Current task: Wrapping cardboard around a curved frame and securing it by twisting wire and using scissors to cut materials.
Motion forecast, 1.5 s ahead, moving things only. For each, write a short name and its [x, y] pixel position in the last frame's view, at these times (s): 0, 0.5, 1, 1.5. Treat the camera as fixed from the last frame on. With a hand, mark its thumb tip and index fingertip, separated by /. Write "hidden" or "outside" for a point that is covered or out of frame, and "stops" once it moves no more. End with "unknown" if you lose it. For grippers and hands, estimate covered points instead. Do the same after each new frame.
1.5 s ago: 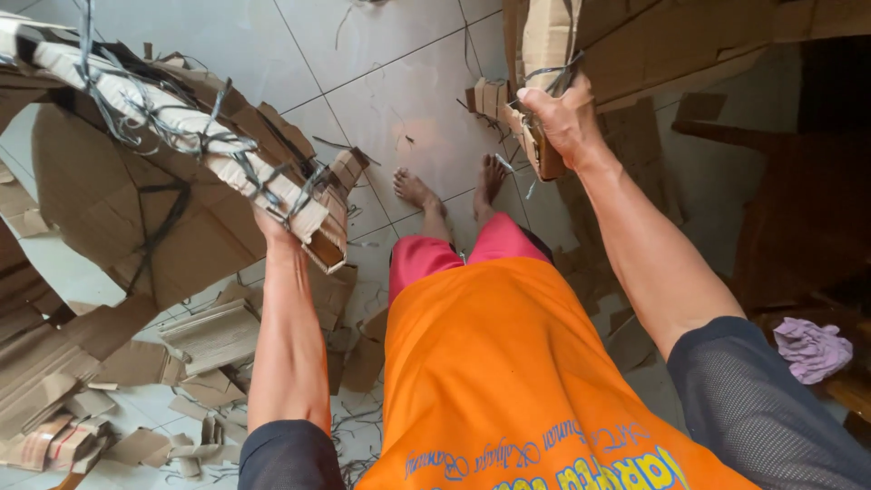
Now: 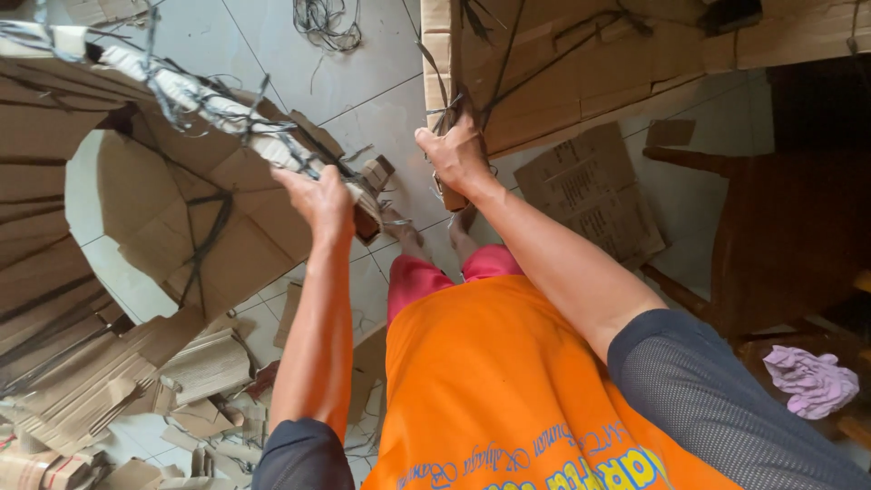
curved cardboard frame tied with wire: [157, 191] [175, 182] [195, 178] [186, 225]
large flat cardboard panel with wrapped edge: [572, 61] [580, 54] [579, 60] [595, 69]
left hand: [333, 174]/[271, 160] [389, 167]/[330, 157] [406, 147]/[331, 138] [403, 153]/[329, 136]
right hand: [416, 123]/[450, 85] [420, 131]/[442, 100] [420, 121]/[455, 102] [447, 134]/[460, 118]

